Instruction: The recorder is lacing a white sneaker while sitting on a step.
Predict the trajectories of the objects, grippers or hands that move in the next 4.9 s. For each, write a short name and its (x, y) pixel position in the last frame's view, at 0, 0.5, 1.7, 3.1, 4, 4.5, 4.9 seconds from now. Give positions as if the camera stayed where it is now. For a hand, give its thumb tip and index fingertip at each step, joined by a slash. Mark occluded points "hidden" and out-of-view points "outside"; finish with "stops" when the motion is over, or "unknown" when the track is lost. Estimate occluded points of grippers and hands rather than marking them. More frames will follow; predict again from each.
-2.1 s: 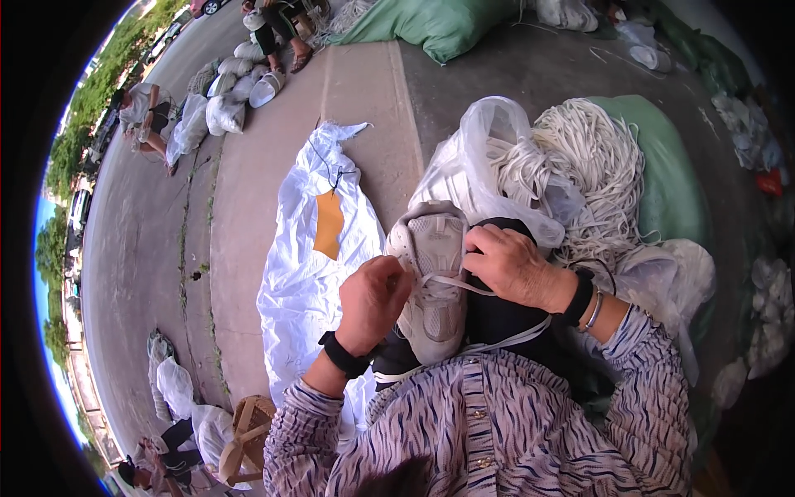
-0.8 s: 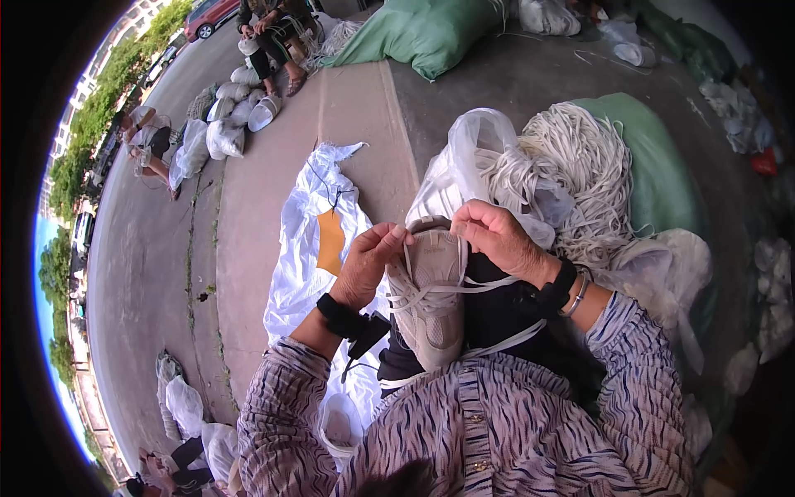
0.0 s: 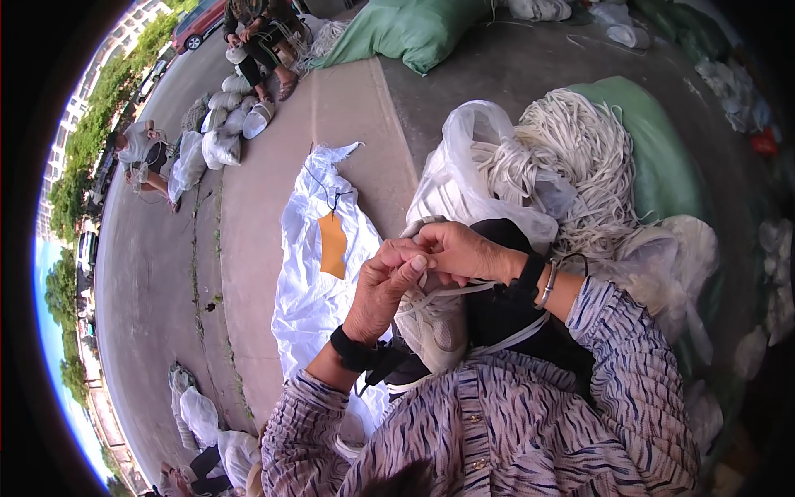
white sneaker: (432, 302) (442, 295) (445, 290) (446, 291) (445, 293) (441, 295) (438, 295)
flat white shoelace: (435, 292) (454, 278) (484, 274) (479, 281) stops
left hand: (422, 263)/(432, 268) (436, 260)/(443, 258) (433, 276)/(428, 271) (427, 275)/(434, 267) (442, 276)/(446, 260) (455, 277)/(455, 269) (445, 279)/(453, 275)
right hand: (423, 267)/(426, 263) (485, 199)/(474, 223) (633, 225)/(610, 230) unknown

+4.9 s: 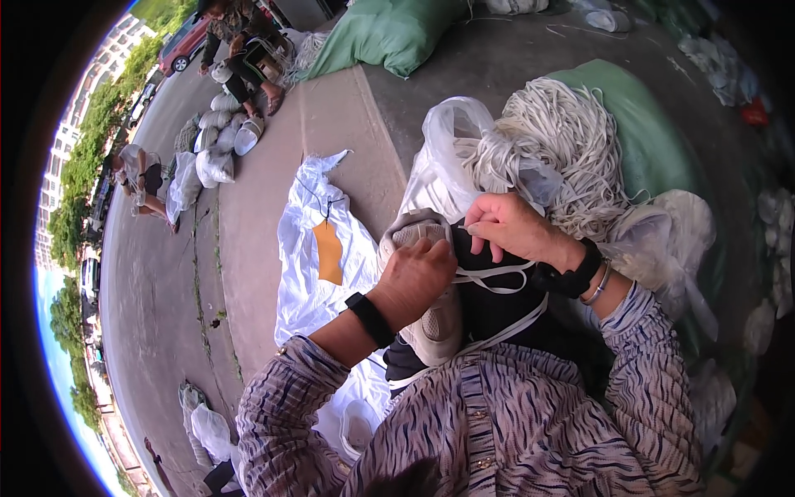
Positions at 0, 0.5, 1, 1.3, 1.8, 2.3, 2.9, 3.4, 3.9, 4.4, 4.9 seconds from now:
white sneaker: (426, 290) (418, 288) (425, 293) (426, 290) (427, 292) (426, 296) (424, 295) (425, 293) (422, 290) (409, 295) (419, 288)
flat white shoelace: (470, 273) (433, 285) (436, 281) (435, 286) (434, 289) (446, 299) (443, 285) (447, 278) (427, 281) (412, 284) (421, 276)
left hand: (432, 274)/(440, 269) (525, 375)/(528, 368) (405, 270)/(413, 255) (409, 270)/(423, 252) (412, 274)/(414, 270) (419, 275)/(432, 260) (410, 277)/(413, 265) (402, 276)/(402, 262) (398, 284)/(392, 287) (255, 317)/(291, 335) (202, 304)/(212, 289)
right hand: (475, 228)/(473, 230) (449, 247)/(450, 246) (447, 257)/(450, 253) (441, 264)/(446, 259) (443, 260)/(447, 255) (437, 264)/(439, 277) (437, 266)/(436, 273) (451, 226)/(455, 229) (450, 269)/(461, 266) (513, 183)/(527, 232) (634, 207)/(625, 211)

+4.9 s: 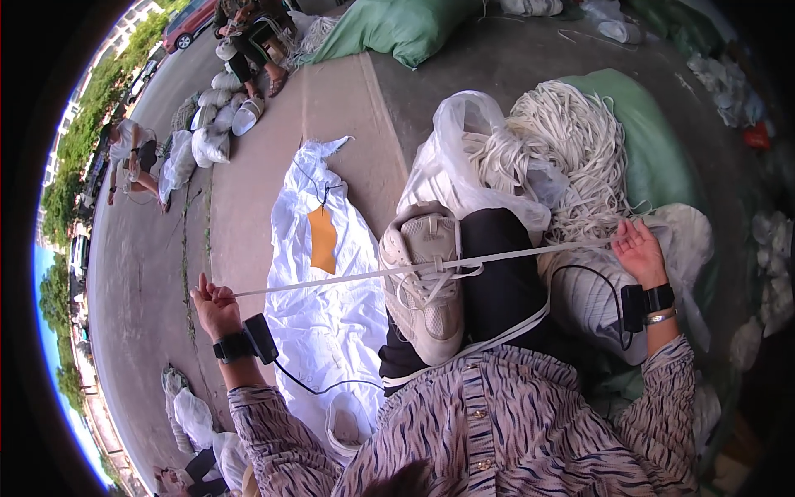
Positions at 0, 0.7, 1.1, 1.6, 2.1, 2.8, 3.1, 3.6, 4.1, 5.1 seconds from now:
left hand: (191, 287)/(201, 272) (393, 270)/(384, 270) (404, 254)/(401, 245) (398, 292)/(388, 291) (361, 256)/(361, 255) (324, 244)/(324, 241) (289, 251)/(290, 246) (322, 275)/(325, 259) (378, 263)/(380, 269) (385, 275)/(387, 284)
right hand: (638, 216)/(629, 219) (474, 262)/(465, 254) (501, 256)/(497, 254) (530, 215)/(527, 203) (475, 257)/(482, 255) (477, 282)/(475, 274) (470, 258)/(474, 251) (549, 220)/(543, 213) (463, 256)/(465, 253) (453, 252)/(459, 248)

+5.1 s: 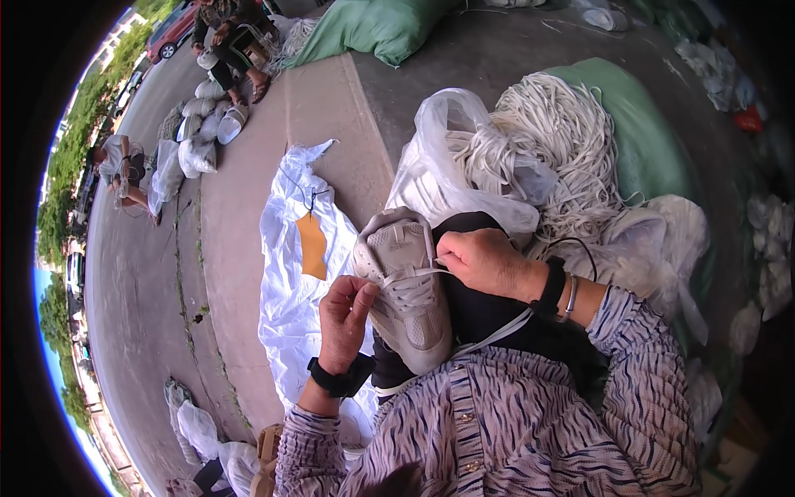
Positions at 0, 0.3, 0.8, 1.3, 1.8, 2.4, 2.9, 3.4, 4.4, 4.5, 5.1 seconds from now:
flat white shoelace: (409, 282) (406, 284) (404, 284) (411, 287) (423, 278) (439, 256) (462, 274) (457, 254) (396, 304) (397, 304) (422, 280)
left hand: (372, 287)/(374, 295) (367, 283)/(372, 295) (373, 282)/(372, 265) (380, 287)/(381, 275) (384, 278)/(389, 271) (422, 305)/(424, 293) (426, 289)/(433, 284) (431, 278)/(438, 267) (373, 294)/(367, 285) (374, 295)/(368, 286) (400, 286)/(393, 278)
right hand: (440, 260)/(445, 256) (443, 259)/(444, 255) (439, 258)/(439, 254) (443, 265)/(447, 262) (445, 153)/(440, 171) (470, 172)/(450, 162) (520, 154)/(505, 160) (606, 107)/(565, 119) (387, 280)/(390, 279) (388, 281)/(390, 279) (445, 227)/(449, 230)

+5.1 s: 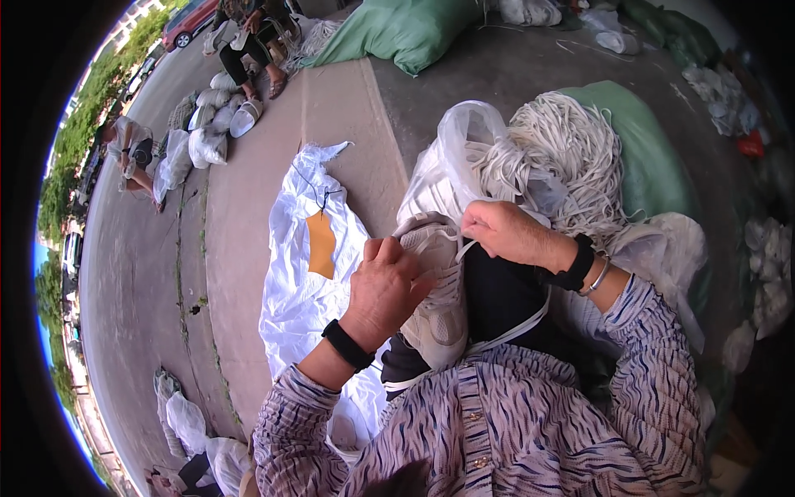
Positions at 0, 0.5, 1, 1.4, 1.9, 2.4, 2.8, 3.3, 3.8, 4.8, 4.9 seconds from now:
white sneaker: (432, 291) (434, 289) (446, 286) (454, 283) (433, 285) (437, 285) (432, 285) (427, 287) stops
flat white shoelace: (443, 276) (452, 253) (539, 259) (458, 262) (438, 272) (441, 275) (433, 278) (426, 277) stops
left hand: (422, 281)/(415, 273) (401, 287)/(397, 280) (504, 268)/(514, 252) (229, 223)/(245, 223) (196, 282)/(204, 267) (411, 285)/(401, 272) (378, 333)/(376, 342) (190, 337)/(192, 321) (326, 288)/(331, 281) (395, 270)/(397, 279) (395, 265)/(394, 276)
right hand: (470, 228)/(472, 231) (624, 142)/(625, 144) unknown

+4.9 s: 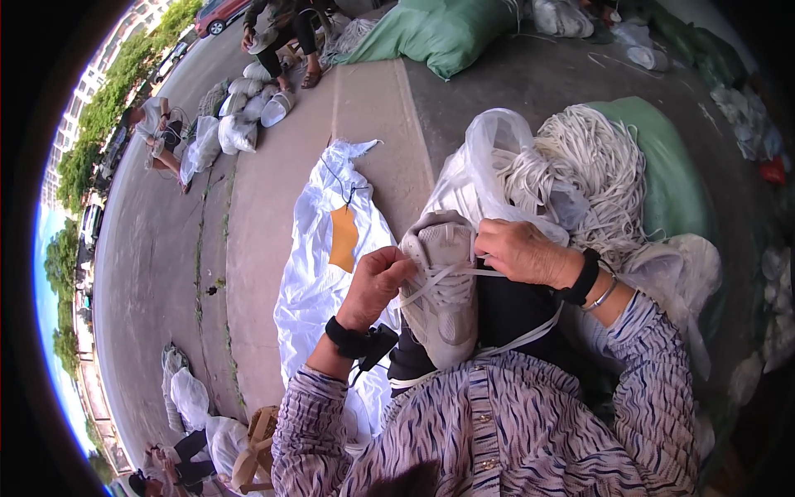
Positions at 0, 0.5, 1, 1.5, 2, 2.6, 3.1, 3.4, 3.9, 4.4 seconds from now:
flat white shoelace: (442, 278) (443, 281) (442, 290) (441, 288) (441, 265) (447, 260) (444, 267) stops
left hand: (413, 262)/(412, 273) (418, 265)/(426, 245) (429, 270)/(429, 259) (425, 239)/(432, 241) (447, 244)/(453, 225) (326, 244)/(342, 249) (274, 244)/(287, 235) (367, 257)/(380, 262) (404, 268)/(405, 272) (407, 271)/(405, 280)
right hand: (488, 258)/(485, 252) (481, 253)/(475, 251) (480, 265)/(480, 263) (436, 264)/(437, 257) (460, 230)/(452, 234) (522, 193)/(514, 194) (487, 248)/(491, 248) (485, 245)/(489, 245) (486, 246)/(479, 240) (481, 244)/(477, 246)

